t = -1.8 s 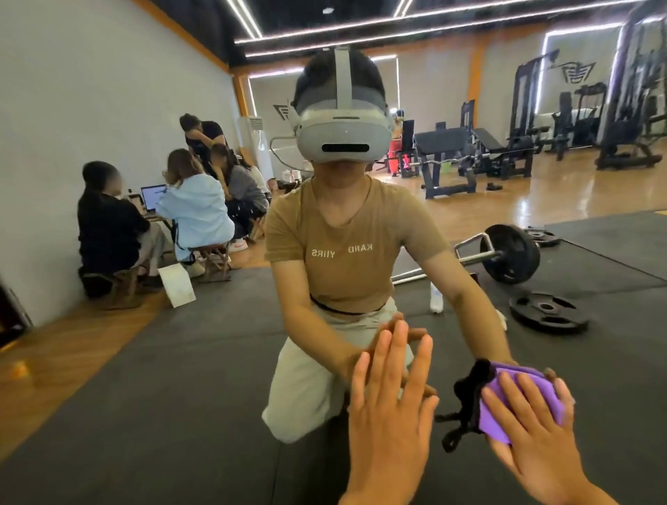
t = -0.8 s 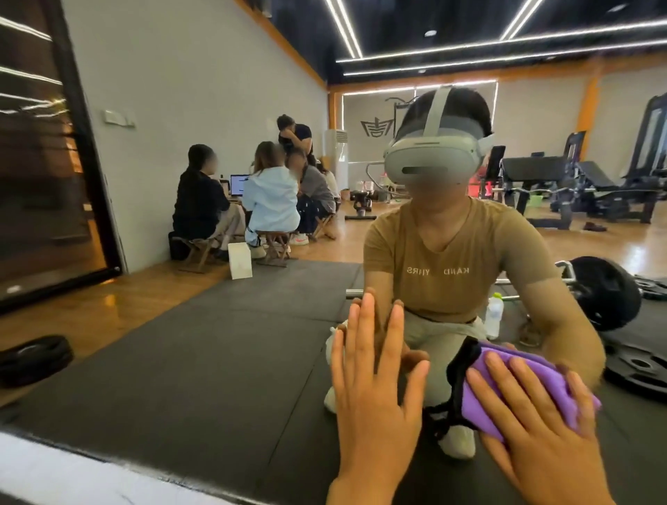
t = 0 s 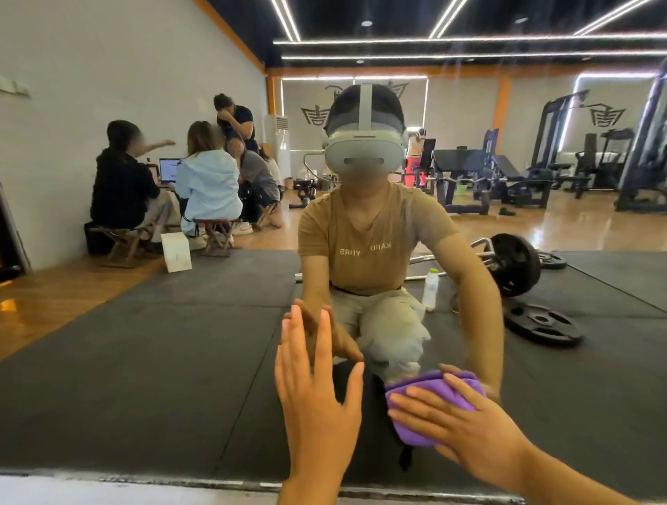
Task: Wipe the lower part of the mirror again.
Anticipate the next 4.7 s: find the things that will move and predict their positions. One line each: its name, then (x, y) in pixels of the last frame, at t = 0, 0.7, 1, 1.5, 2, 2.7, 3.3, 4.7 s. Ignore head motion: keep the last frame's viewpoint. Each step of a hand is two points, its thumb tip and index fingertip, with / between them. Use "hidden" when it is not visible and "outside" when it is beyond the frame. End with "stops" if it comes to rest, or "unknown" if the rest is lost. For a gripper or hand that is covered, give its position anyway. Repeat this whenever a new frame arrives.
purple cleaning cloth with black trim: (435, 408) (402, 336) (396, 345) (367, 304) (378, 224) (344, 384) (301, 317) (256, 333)
left hand: (361, 362)/(319, 308) (337, 377)/(297, 326) (333, 371)/(289, 326) (331, 379)/(274, 326) (310, 372)/(268, 328) (277, 369)/(239, 328) (259, 364)/(203, 330) (242, 404)/(147, 352)
right hand: (430, 427)/(389, 397) (381, 365)/(359, 321) (387, 373)/(351, 335) (339, 331)/(327, 283) (347, 245)/(341, 189) (334, 407)/(301, 370) (280, 343)/(258, 297) (251, 359)/(217, 326)

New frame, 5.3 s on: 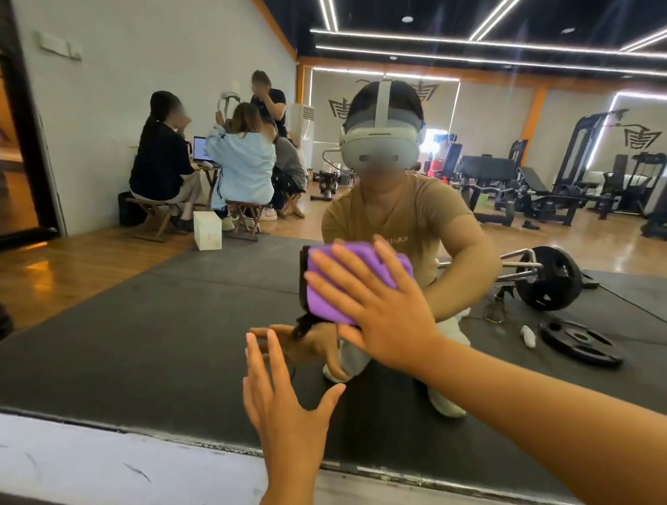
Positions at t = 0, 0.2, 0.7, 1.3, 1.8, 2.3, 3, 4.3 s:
purple cleaning cloth with black trim: (354, 282) (345, 335) (320, 205) (302, 152) (249, 318) (252, 152) (252, 261) (268, 412)
left hand: (348, 383)/(267, 328) (342, 383)/(268, 329) (306, 383)/(223, 328) (282, 375)/(195, 312) (262, 399)/(179, 318) (248, 386)/(167, 327) (219, 404)/(157, 332) (213, 371)/(180, 336)
right hand: (333, 309)/(311, 264) (342, 358)/(308, 324) (286, 232)/(283, 172) (273, 185)/(266, 118) (247, 346)/(212, 306) (217, 178)/(213, 114) (231, 287)/(215, 229) (273, 445)/(233, 399)

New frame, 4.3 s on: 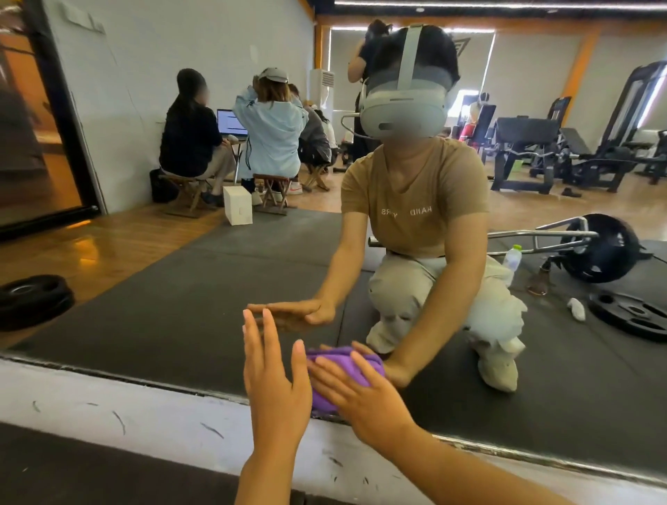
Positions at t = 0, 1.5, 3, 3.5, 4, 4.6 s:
purple cleaning cloth with black trim: (342, 380) (474, 271) (498, 425) outside (605, 438) outside
left hand: (297, 341)/(260, 306) (363, 366)/(325, 333) (451, 370)/(411, 341) (509, 367)/(469, 327) (558, 380)/(517, 332) (585, 367)/(532, 326)
right hand: (345, 411)/(311, 367) (440, 289)/(456, 240) (502, 457)/(481, 402) (622, 315)/outside (590, 449)/(565, 434) (632, 422)/(651, 386)

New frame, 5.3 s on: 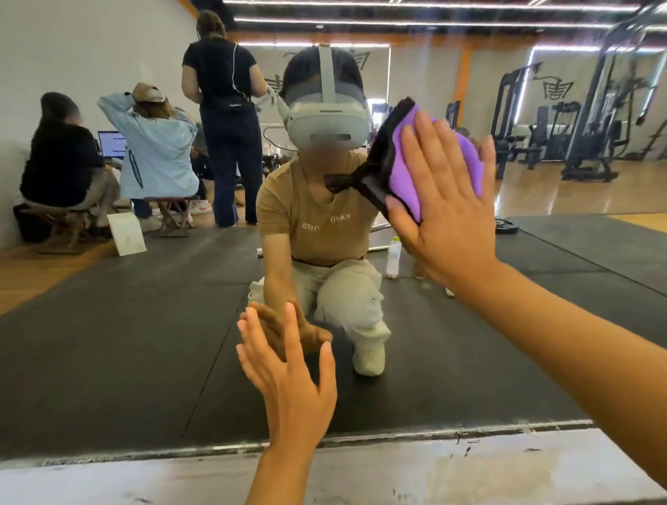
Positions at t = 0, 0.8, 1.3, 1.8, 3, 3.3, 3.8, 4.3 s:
purple cleaning cloth with black trim: (428, 165) (433, 248) (423, 387) (457, 345) (509, 302) (479, 407) (556, 305) (568, 354)
left hand: (327, 341)/(283, 300) (354, 333)/(315, 284) (364, 360)/(330, 314) (396, 367)/(367, 322) (435, 340)/(401, 303) (450, 348)/(417, 309) (481, 348)/(446, 311) (518, 363)/(494, 321)
right hand: (390, 186)/(412, 125) (406, 268)/(413, 213) (413, 402)/(400, 372) (437, 359)/(437, 326) (477, 324)/(481, 287) (489, 427)/(459, 408) (537, 326)/(545, 294) (566, 365)/(550, 344)

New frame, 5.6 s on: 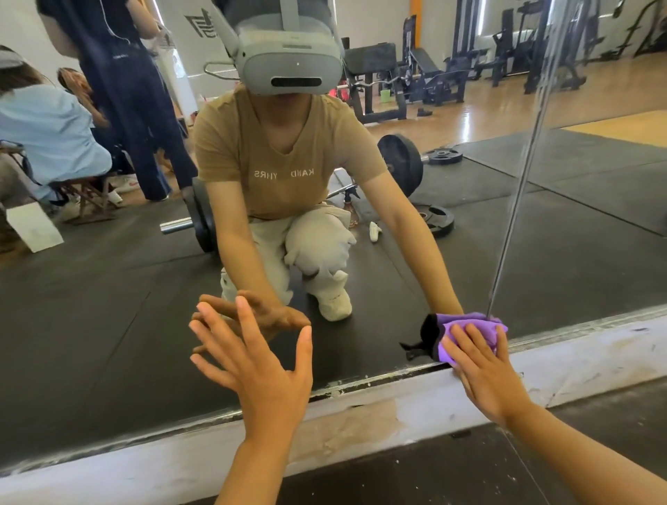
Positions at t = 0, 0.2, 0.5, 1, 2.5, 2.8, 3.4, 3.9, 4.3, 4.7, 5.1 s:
purple cleaning cloth with black trim: (465, 337) (469, 294) (452, 234) (391, 276) (289, 298) (250, 97) (165, 198) (236, 295) (142, 8) (224, 257) outside
left hand: (305, 325)/(234, 294) (305, 326)/(235, 294) (285, 335)/(209, 304) (266, 342)/(186, 307) (254, 351)/(150, 302) (253, 350)/(133, 306) (248, 356)/(102, 318) (213, 330)/(98, 276) (198, 307)/(96, 271) (135, 273)/(34, 219) (124, 231)/(52, 181)
right hand: (456, 355)/(444, 323) (457, 312)/(459, 272) (428, 245)/(459, 206) (386, 293)/(361, 267) (302, 321)/(251, 299) (232, 142)/(215, 58) (173, 232)/(110, 188) (251, 320)/(188, 300) (140, 70)/outside (241, 288)/(171, 255) (162, 42)/outside

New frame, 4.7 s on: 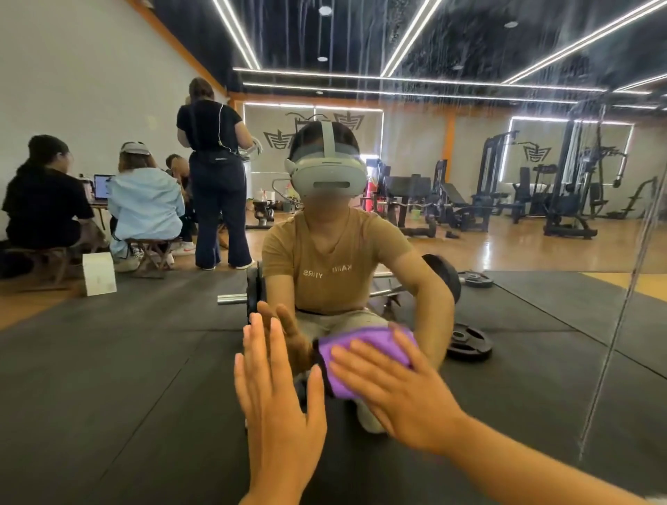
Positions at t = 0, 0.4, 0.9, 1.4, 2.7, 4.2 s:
purple cleaning cloth with black trim: (366, 361) (412, 206) (381, 331) (453, 144) (537, 188) (617, 181)
left hand: (318, 365)/(271, 313) (335, 335)/(293, 290) (334, 299)/(309, 254) (375, 223)/(346, 175) (448, 207)/(358, 171) (511, 210)/(408, 171)
right hand: (368, 389)/(333, 352) (395, 228)/(384, 181) (376, 363)/(351, 324) (432, 170)/(434, 121) (512, 216)/(513, 168) (587, 205)/(590, 159)

